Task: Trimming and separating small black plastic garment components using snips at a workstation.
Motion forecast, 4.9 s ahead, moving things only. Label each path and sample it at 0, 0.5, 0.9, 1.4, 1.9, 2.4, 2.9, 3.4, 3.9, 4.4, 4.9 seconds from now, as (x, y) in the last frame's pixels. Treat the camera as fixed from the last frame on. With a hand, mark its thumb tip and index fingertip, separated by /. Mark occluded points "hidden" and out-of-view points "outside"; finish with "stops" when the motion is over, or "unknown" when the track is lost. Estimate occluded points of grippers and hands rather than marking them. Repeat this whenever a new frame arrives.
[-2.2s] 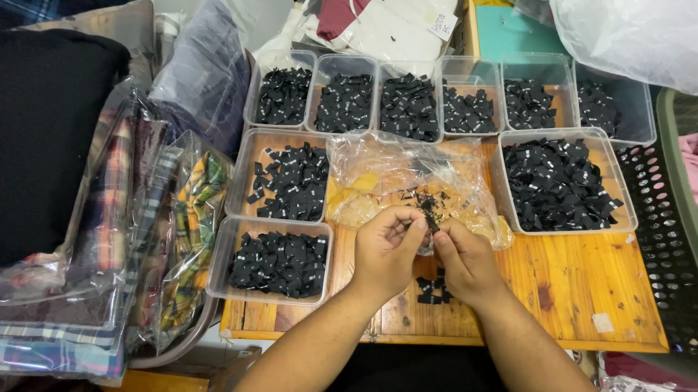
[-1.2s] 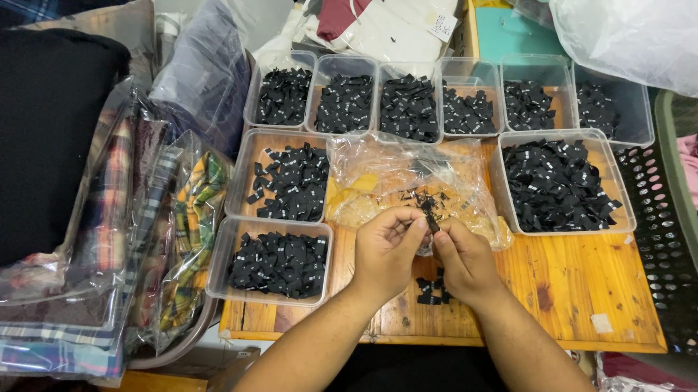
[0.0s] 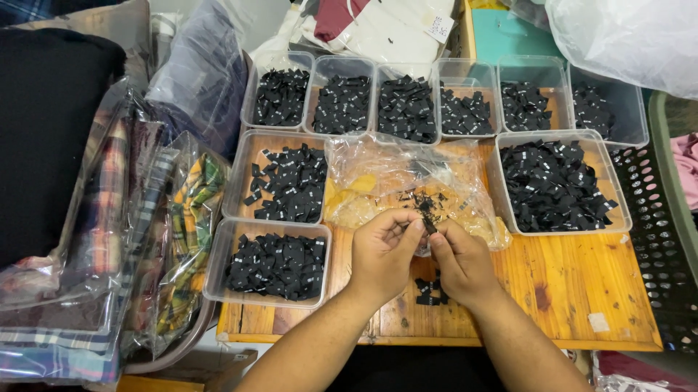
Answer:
black thread snips: (430, 226) (430, 226) (428, 226) (426, 226) (431, 226) (432, 224) (429, 229) (430, 229) (463, 230) stops
small black size label: (421, 221) (422, 221) (421, 221) (419, 220) (421, 221) (424, 221) (422, 223) (422, 224) (436, 223) (434, 232) (434, 237)
left hand: (417, 221)/(423, 220) (418, 222)/(421, 222) (416, 222)/(420, 221) (413, 220)/(417, 220) (414, 220)/(418, 220) (419, 223)/(420, 218) (419, 224)/(421, 220) (419, 224)/(421, 222) (429, 229)/(433, 221) (430, 236)/(426, 201) (434, 252)/(429, 199)
right hand: (435, 234)/(427, 248) (435, 233)/(427, 250) (433, 232)/(427, 249) (429, 232)/(423, 248) (444, 225)/(430, 251) (442, 228)/(430, 249) (436, 234)/(429, 250) (436, 235)/(430, 251) (452, 226)/(443, 227) (444, 230)/(442, 230) (437, 237)/(437, 230)

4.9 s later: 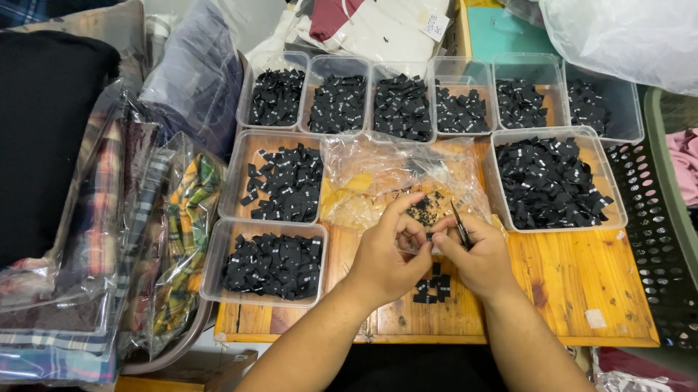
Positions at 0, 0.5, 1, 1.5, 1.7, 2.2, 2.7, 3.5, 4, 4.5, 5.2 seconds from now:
black thread snips: (461, 230) (470, 224) (439, 226) (430, 228) (429, 228) (429, 229) (427, 229) (427, 228) (426, 228) (426, 228) (432, 225)
small black size label: (430, 235) (430, 223) (419, 218) stops
left hand: (429, 250)/(424, 197) (424, 228)/(426, 216) (414, 219)/(416, 209) (416, 224)/(420, 220) stops
right hand: (433, 235)/(433, 228) (438, 226)/(436, 223) (450, 233)/(426, 235) (435, 234)/(425, 245) (433, 236)/(427, 249) (432, 235)/(427, 249) (432, 234)/(426, 252) (432, 233)/(425, 251) (432, 234)/(425, 250) (432, 235)/(426, 250) (442, 230)/(433, 252)

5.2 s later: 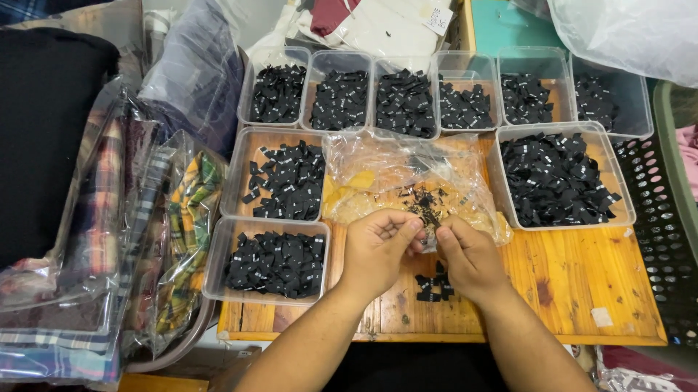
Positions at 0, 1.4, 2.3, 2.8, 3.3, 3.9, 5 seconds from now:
black thread snips: (435, 222) (432, 224) (429, 222) (443, 213) (448, 204) (452, 219) (457, 229)
small black size label: (423, 220) (423, 219) (424, 221) (417, 217) (413, 212) (410, 211) (368, 163)
left hand: (417, 220)/(422, 220) (418, 220)/(422, 218) (418, 223)/(422, 222) (405, 212)/(420, 204) (382, 210)/(413, 201) (392, 218)/(411, 202) (354, 172)/(358, 155)
right hand: (445, 227)/(436, 249) (439, 227)/(433, 249) (438, 227)/(432, 247) (459, 217)/(440, 235) (457, 219)/(454, 195) (443, 224)/(458, 173) (441, 228)/(459, 189)

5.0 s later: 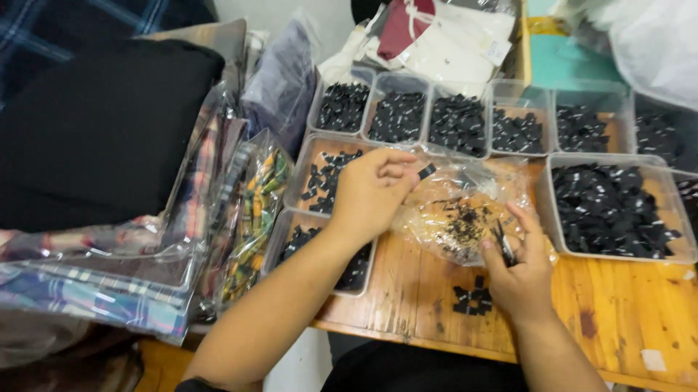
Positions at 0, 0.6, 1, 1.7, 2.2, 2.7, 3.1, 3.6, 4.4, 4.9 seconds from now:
black thread snips: (504, 244) (512, 254) (520, 248) (513, 250) (507, 240) (513, 245) (512, 244) (486, 240) (477, 238) (478, 239)
small black size label: hidden hidden hidden (469, 293) (478, 243) (475, 242) (478, 241) (472, 225) stops
left hand: (413, 178)/(418, 164) (446, 146)/(457, 126) (456, 285)/(473, 269) (460, 290)/(467, 287) (468, 244)/(474, 241) (474, 246)/(476, 228) (475, 244)/(480, 234) (466, 226)/(470, 222) (469, 230)/(473, 228) (469, 232)/(474, 228)
right hand: (488, 241)/(509, 206) (498, 247)/(500, 219) (507, 237)/(496, 232) (501, 236)/(496, 230) (495, 242)/(482, 245) (484, 245)/(484, 242) (483, 242)/(483, 238) (494, 245)/(477, 266) (484, 246)/(474, 261) (485, 247)/(473, 262)

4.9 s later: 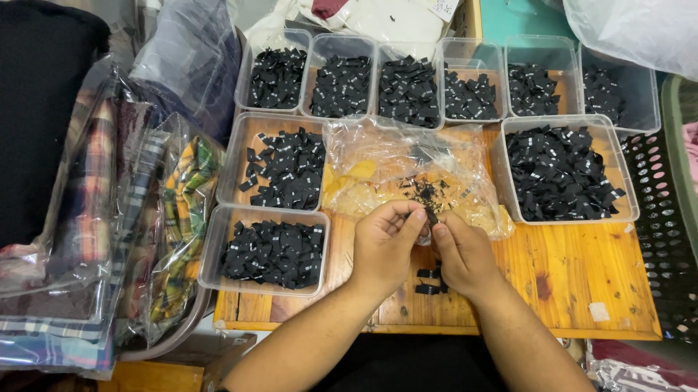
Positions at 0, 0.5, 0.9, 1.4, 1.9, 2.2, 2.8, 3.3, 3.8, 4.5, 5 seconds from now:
black thread snips: (432, 217) (430, 216) (429, 216) (464, 206) (468, 222) (468, 220) (473, 221) (433, 220) (428, 224) stops
left hand: (422, 212)/(426, 207) (421, 213)/(424, 208) (418, 211)/(420, 207) (423, 217)/(426, 202) (426, 227)/(422, 192) (425, 225)/(420, 188) (425, 219)/(429, 208) (415, 215)/(419, 210) stops
right hand: (439, 225)/(429, 240) (439, 224)/(432, 241) (436, 222)/(432, 242) (462, 218)/(443, 216) (441, 225)/(439, 224) (442, 225)/(441, 221) (442, 216)/(438, 213) (440, 227)/(424, 245) stops

